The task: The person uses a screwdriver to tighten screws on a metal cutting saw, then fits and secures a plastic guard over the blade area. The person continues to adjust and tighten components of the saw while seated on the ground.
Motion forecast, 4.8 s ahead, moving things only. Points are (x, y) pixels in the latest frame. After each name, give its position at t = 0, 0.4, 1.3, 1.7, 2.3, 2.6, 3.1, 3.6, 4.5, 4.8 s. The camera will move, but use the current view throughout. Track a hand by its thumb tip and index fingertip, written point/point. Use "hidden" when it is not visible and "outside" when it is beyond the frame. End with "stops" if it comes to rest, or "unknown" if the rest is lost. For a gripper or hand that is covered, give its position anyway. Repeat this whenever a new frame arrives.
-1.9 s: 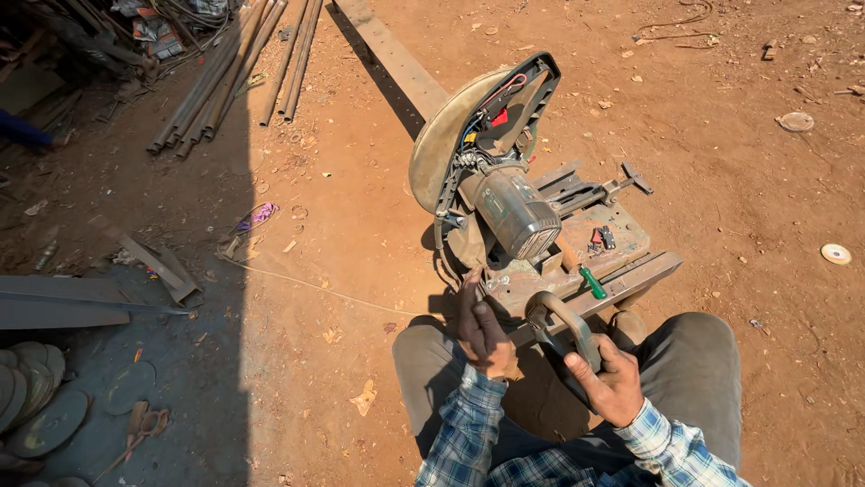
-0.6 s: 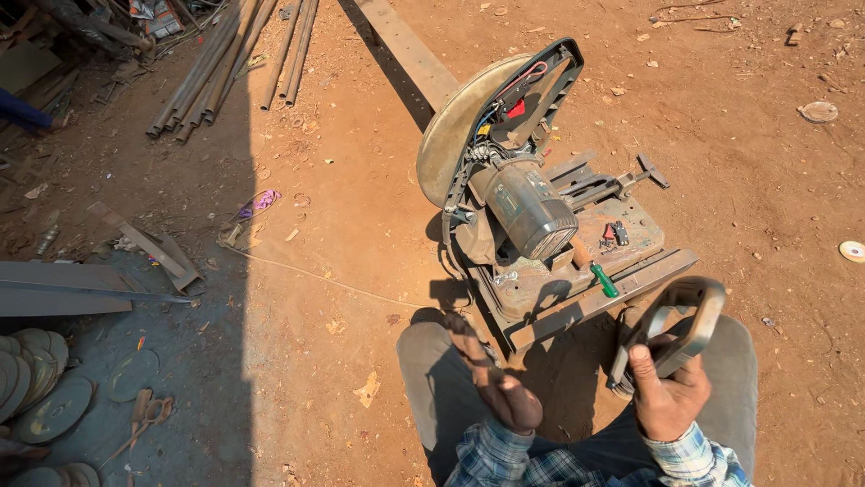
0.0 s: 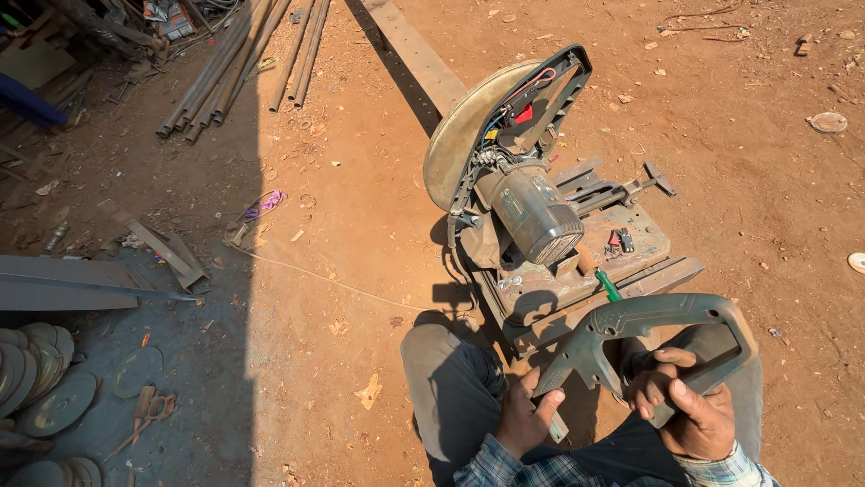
grey-green plastic handle cover: (635, 338) (634, 344) (627, 340) (623, 348) (600, 335) (603, 335) (598, 336) (595, 341) (722, 299) (687, 289)
left hand: (561, 390)/(545, 364) (549, 398)/(538, 381) (525, 396)/(522, 380) (528, 403)/(525, 393) (514, 401)/(509, 382) (513, 401)/(490, 367) (512, 401)/(501, 382) (520, 413)/(509, 393) (508, 397)/(506, 382) (474, 228)/(461, 200)
right hand: (680, 380)/(660, 357) (642, 367)/(656, 348) (655, 360)/(663, 343) (642, 355)/(645, 350) (618, 353)/(620, 337) (620, 358)/(624, 344) (614, 358)/(619, 344) (613, 362)/(648, 327) (705, 269)/(722, 252) (680, 262)/(682, 251)

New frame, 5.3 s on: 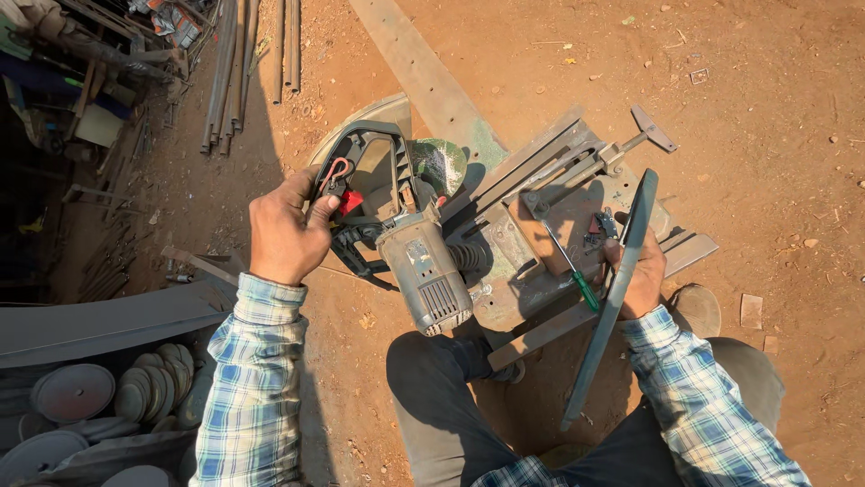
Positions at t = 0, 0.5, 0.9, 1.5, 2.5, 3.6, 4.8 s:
grey-green plastic handle cover: (618, 284) (587, 206) (534, 184) (471, 205) stops
green-handled screwdriver: (573, 271) (573, 271) (573, 271) (568, 230) (554, 359) (405, 227) (399, 218)
right hand: (607, 237)/(616, 218) (649, 205)/(660, 195) (587, 188)/(607, 178) (573, 197)/(587, 190) (550, 391)/(553, 371) (465, 269)/(434, 230) (457, 258)/(430, 215)

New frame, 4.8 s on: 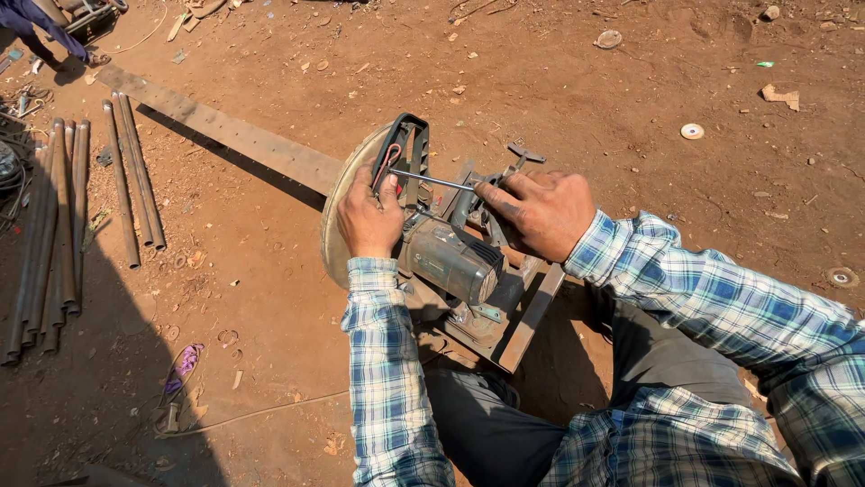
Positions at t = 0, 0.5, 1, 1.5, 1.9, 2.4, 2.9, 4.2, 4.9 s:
green-handled screwdriver: (462, 187) (461, 187) (457, 187) (460, 189) (457, 192) (449, 212) stops
left hand: (393, 177)/(375, 157) (392, 175)/(377, 156) (392, 177)/(375, 156) (393, 179)/(376, 157) (392, 182)/(371, 157) (380, 204)/(358, 174) (378, 197)/(363, 171) stops
right hand: (502, 219)/(478, 185) (502, 211)/(474, 194) (499, 221)/(474, 196) (490, 220)/(468, 192) (484, 218)/(468, 193) (488, 252)/(465, 215) (488, 254)/(463, 214) (492, 241)/(460, 217) (482, 242)/(459, 220)

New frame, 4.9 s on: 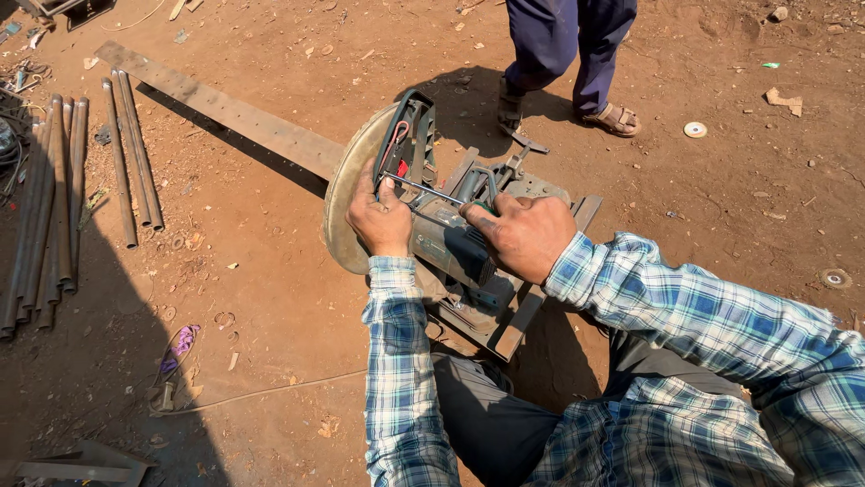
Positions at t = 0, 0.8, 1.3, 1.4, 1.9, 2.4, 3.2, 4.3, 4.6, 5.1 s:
grey-green plastic handle cover: (473, 189) (473, 189) (473, 189) (473, 189) (473, 189) (473, 189) (473, 189) (488, 190) (521, 185) (571, 284)
green-handled screwdriver: (453, 200) (471, 207) (607, 253) (591, 246) (534, 242) (523, 238) (529, 246) stops
left hand: (387, 182)/(370, 159) (387, 198)/(358, 175) (476, 406)/(458, 386) (474, 410)/(456, 392) (464, 401)/(451, 392) (474, 399)/(465, 394) (468, 416)/(457, 408) (471, 403)/(463, 401) (469, 406)/(456, 395) (541, 331)/(487, 301)
right hand: (488, 230)/(465, 208) (499, 238)/(480, 206) (617, 265)/(612, 258) (608, 265)/(603, 261) (547, 265)/(544, 256) (536, 258)/(530, 239) (551, 266)/(556, 237) (523, 195)/(517, 201) (553, 197)/(544, 203) (589, 292)/(589, 274)

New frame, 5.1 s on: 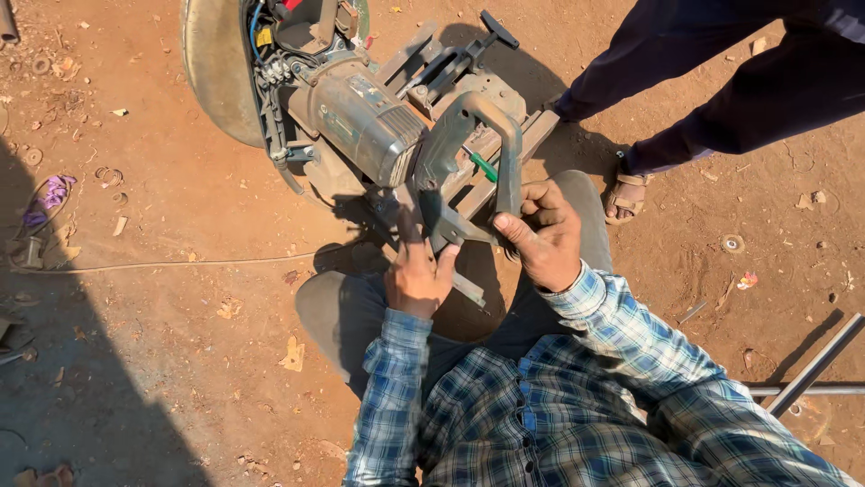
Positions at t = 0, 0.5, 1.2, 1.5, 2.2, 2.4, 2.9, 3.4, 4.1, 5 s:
grey-green plastic handle cover: (450, 183) (429, 174) (257, 38) (248, 42) (261, 54) (251, 44) (247, 29) (262, 37) (247, 68) (272, 32)
left hand: (447, 252)/(392, 210) (401, 292)/(395, 281) (261, 186)/(232, 170) (264, 183)/(240, 171) (246, 200)/(226, 195) (251, 197)/(230, 192) (262, 183)/(237, 176) (282, 175)/(264, 166) (303, 177)/(254, 169) (300, 176)/(277, 159)
right hand: (503, 216)/(510, 197) (503, 186)/(499, 157) (368, 10)/outside (351, 21)/outside (341, 66)/(360, 7) (341, 61)/(360, 4) (361, 35)/outside (355, 28)/outside (359, 25)/outside (355, 35)/outside

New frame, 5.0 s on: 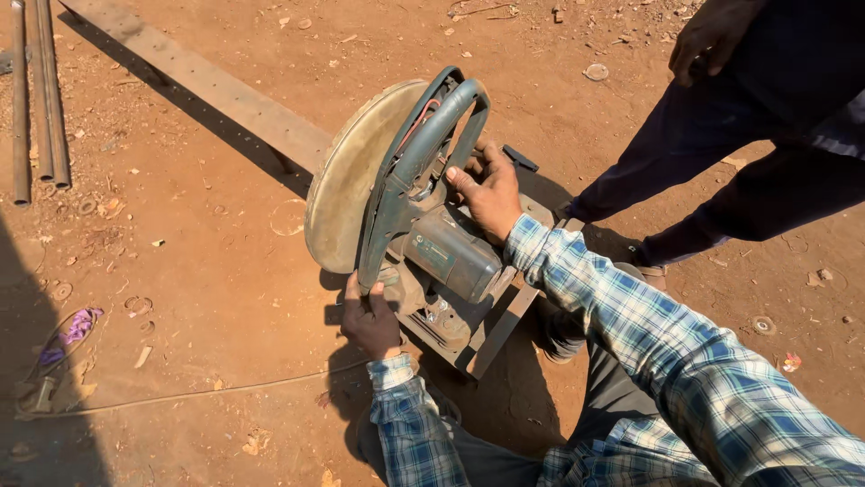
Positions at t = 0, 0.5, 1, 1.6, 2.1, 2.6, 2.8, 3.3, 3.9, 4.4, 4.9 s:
grey-green plastic handle cover: (412, 176) (416, 180) (423, 187) (416, 176) (400, 195) (399, 192) (408, 206) (455, 205) (420, 188) (426, 182) (431, 180)
left hand: (377, 283)/(357, 268) (377, 292)/(361, 280) (380, 297)/(358, 285) (407, 243)/(359, 219) (411, 233)/(356, 222) (411, 234)/(355, 227) (421, 232)/(365, 219) (412, 215)/(394, 193) (415, 204)/(393, 181) (419, 202)/(399, 175) (421, 201)/(399, 173)
right hand: (450, 172)/(459, 144) (471, 156)/(455, 153) (489, 106)/(459, 92) (456, 126)/(434, 111) (422, 235)/(420, 208) (433, 224)/(420, 207) (436, 227)/(421, 205) (462, 189)/(488, 114) (449, 197)/(470, 138) (456, 185)/(476, 142) (461, 173)/(470, 143)

